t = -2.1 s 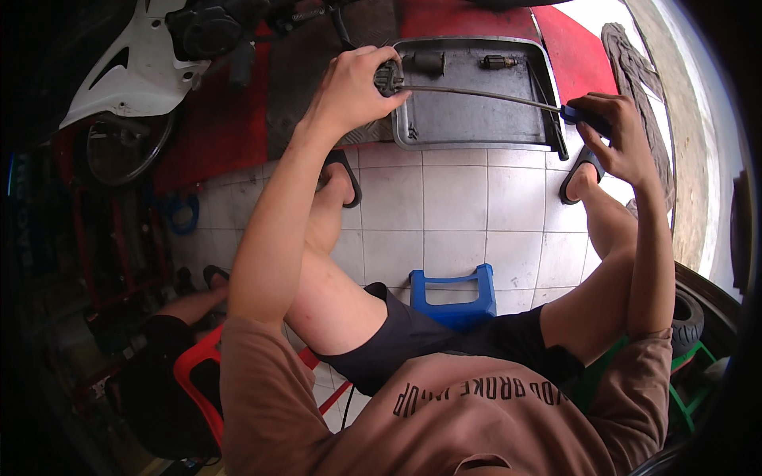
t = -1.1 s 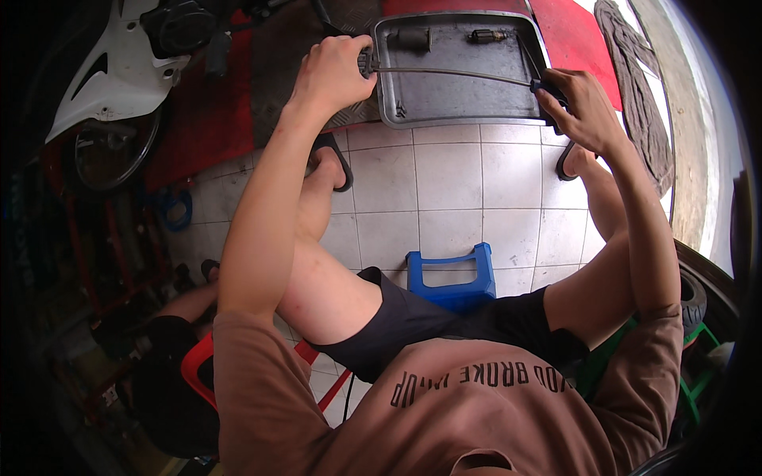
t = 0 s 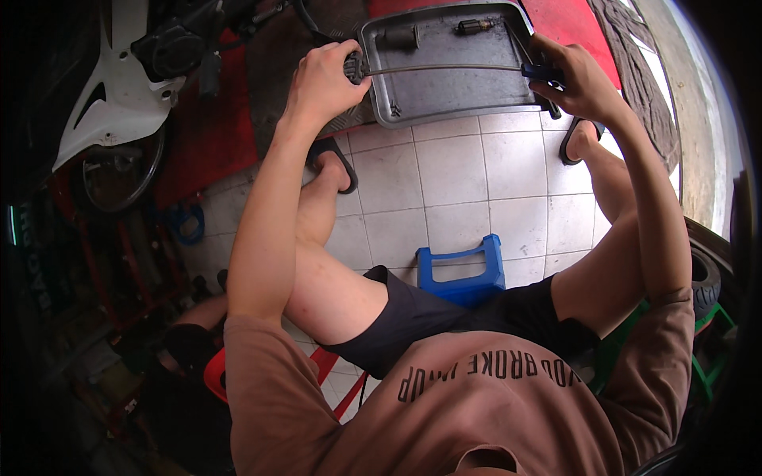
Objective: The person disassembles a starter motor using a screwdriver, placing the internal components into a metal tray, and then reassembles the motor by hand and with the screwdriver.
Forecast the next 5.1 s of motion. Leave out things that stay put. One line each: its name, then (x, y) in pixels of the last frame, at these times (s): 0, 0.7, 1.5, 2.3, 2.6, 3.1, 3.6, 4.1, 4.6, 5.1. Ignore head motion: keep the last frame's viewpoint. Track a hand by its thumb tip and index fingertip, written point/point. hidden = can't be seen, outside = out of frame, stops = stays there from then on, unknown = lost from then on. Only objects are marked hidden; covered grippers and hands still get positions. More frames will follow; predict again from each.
starter motor end cap: (355, 67) (354, 67) (356, 67) (356, 66) (354, 65) (355, 65) (360, 69) (366, 75) stops
left hand: (364, 75)/(356, 54) (368, 74)/(358, 55) (369, 74)/(359, 53) (369, 74)/(359, 53) (368, 74)/(356, 53) (368, 73)/(357, 52) (372, 81)/(365, 53) (378, 82)/(374, 53) stops

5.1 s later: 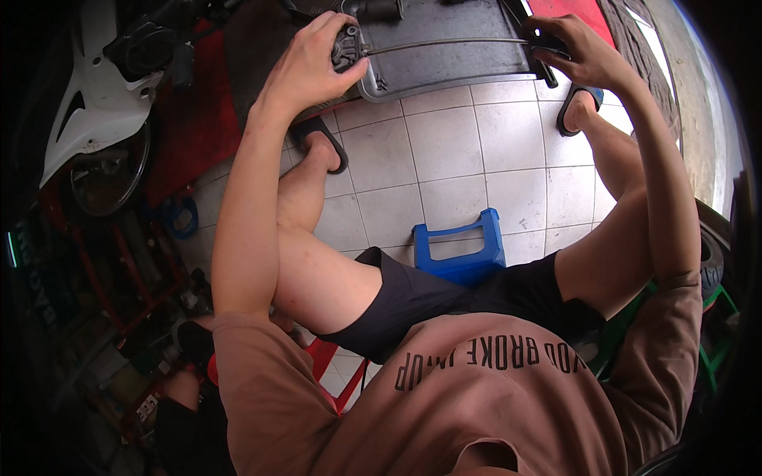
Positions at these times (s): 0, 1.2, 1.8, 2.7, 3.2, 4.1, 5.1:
long screwdriver with blue-black handle: (469, 39) (450, 65) hidden hidden (493, 43) (475, 66) (439, 36)
starter motor end cap: (348, 48) (367, 79) (371, 79) (366, 78) (369, 76) (321, 62) (313, 21)
left hand: (362, 56)/(355, 22) (374, 86)/(361, 63) (374, 88)/(358, 61) (372, 87)/(356, 60) (373, 87)/(357, 59) (336, 85)/(321, 49) (340, 25)/(321, 15)
right hand: (543, 49)/(523, 18) (498, 65)/(489, 52) (505, 56)/(502, 49) (505, 49)/(507, 50) (502, 43)/(505, 44) (498, 76)/(518, 74) (480, 49)/(501, 52)

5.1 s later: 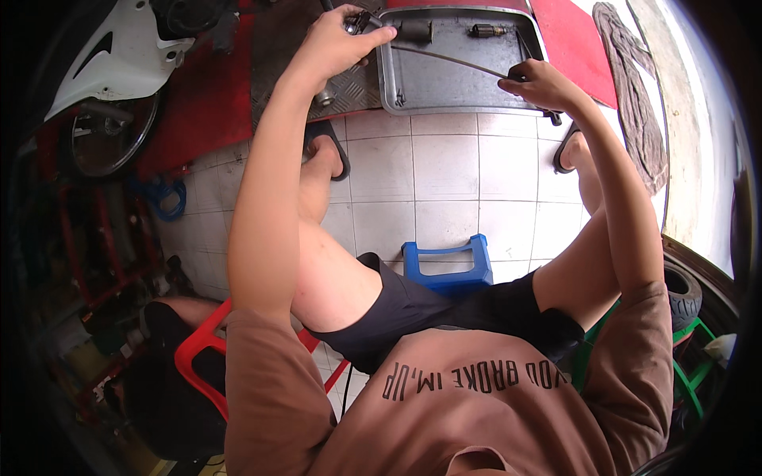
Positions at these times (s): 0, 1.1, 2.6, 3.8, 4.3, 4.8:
long screwdriver with blue-black handle: (464, 63) (496, 42) (499, 36) (445, 73) (496, 35) (568, 55)
starter motor end cap: (361, 24) (361, 10) (474, 68) (391, 61) (445, 51) (514, 86)
left hand: (387, 33)/(367, 21) outside (473, 91)/(476, 39) (399, 71)/(388, 27) (446, 69)/(441, 29) (511, 99)/(509, 72)
right hand: (499, 81)/(515, 86) (548, 69)/(553, 60) (482, 73)/(494, 73) (462, 91)/(467, 79) (530, 64)/(531, 49) (604, 83)/(597, 68)

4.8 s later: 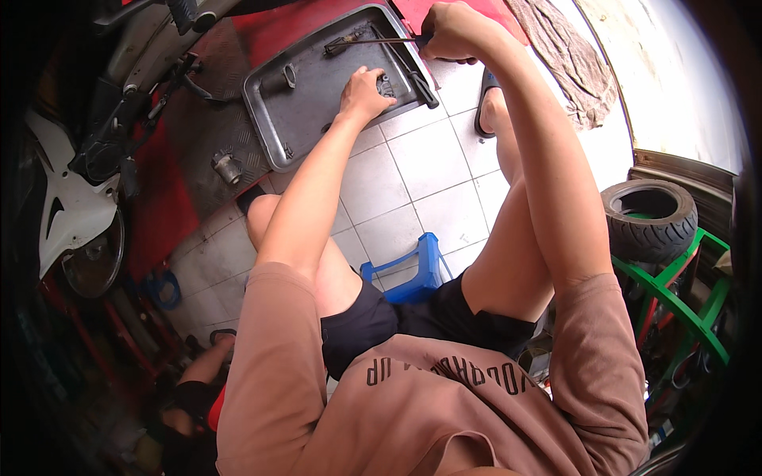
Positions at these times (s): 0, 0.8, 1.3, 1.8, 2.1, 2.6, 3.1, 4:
long screwdriver with blue-black handle: (391, 40) (396, 43) (392, 50) (385, 50) (395, 48) (434, 23) (451, 12) outside
left hand: (393, 99)/(382, 72) (326, 112)/(314, 91) (261, 152)/(247, 134) (255, 164)/(243, 147) (181, 159)/(180, 148) (285, 268)/(282, 269) (319, 250)/(312, 251) (277, 330)/(273, 328)
right hand: (447, 44)/(435, 30) (396, 7)/outside (396, 11)/(402, 8) (372, 5)/(397, 5) (379, 4)/(402, 1) outside outside outside

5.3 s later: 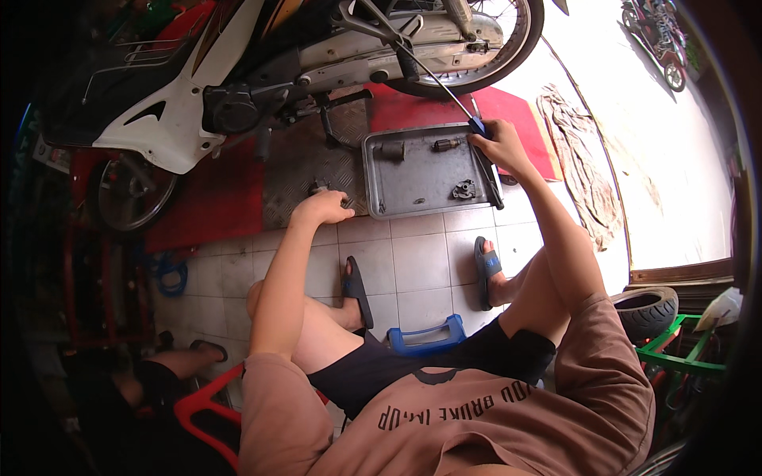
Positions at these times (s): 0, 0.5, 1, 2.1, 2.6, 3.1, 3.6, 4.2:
long screwdriver with blue-black handle: (449, 93) (474, 69) (467, 93) (467, 160) (473, 170) (479, 171) (489, 170) (492, 168)
left hand: (350, 215)/(342, 198) (368, 211)/(361, 195) (370, 217)/(364, 201) (377, 222)/(372, 207) stops
right hand: (474, 138)/(479, 138) (491, 123)/(498, 122) (496, 133)/(503, 131) (496, 166)/(489, 155) (488, 162)/(488, 156) (490, 162)/(488, 158) (506, 159)/(510, 156) (504, 155)/(505, 151)

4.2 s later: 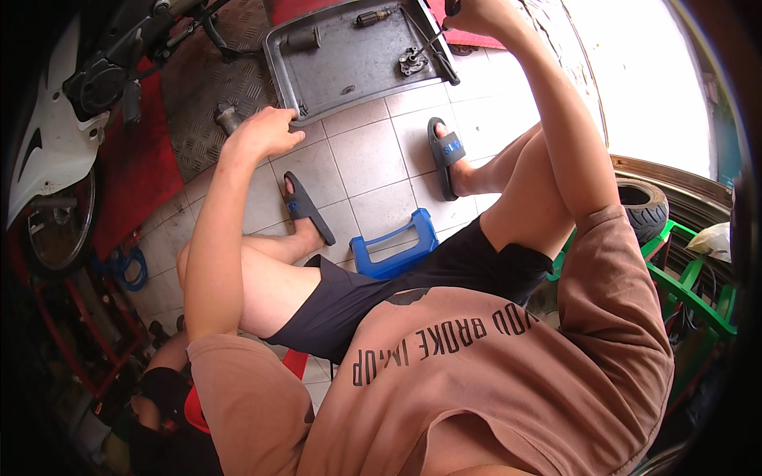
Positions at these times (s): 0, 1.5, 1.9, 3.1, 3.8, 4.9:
long screwdriver with blue-black handle: (436, 37) (429, 14) (401, 41) (408, 32) outside (285, 89)
grey cylindrical starter motor: (229, 118) (229, 118) (229, 118) (225, 117) (222, 74) (173, 92)
left hand: (296, 135)/(289, 116) (317, 155)/(309, 140) (315, 146)/(319, 139) (239, 115)/(208, 119) (193, 70)/(221, 53) (130, 102)/(178, 57)
right hand: (451, 20)/(451, 15) (446, 4)/outside (425, 17)/(418, 8) (424, 20)/(414, 5) (486, 15)/outside (354, 128)/(339, 121)

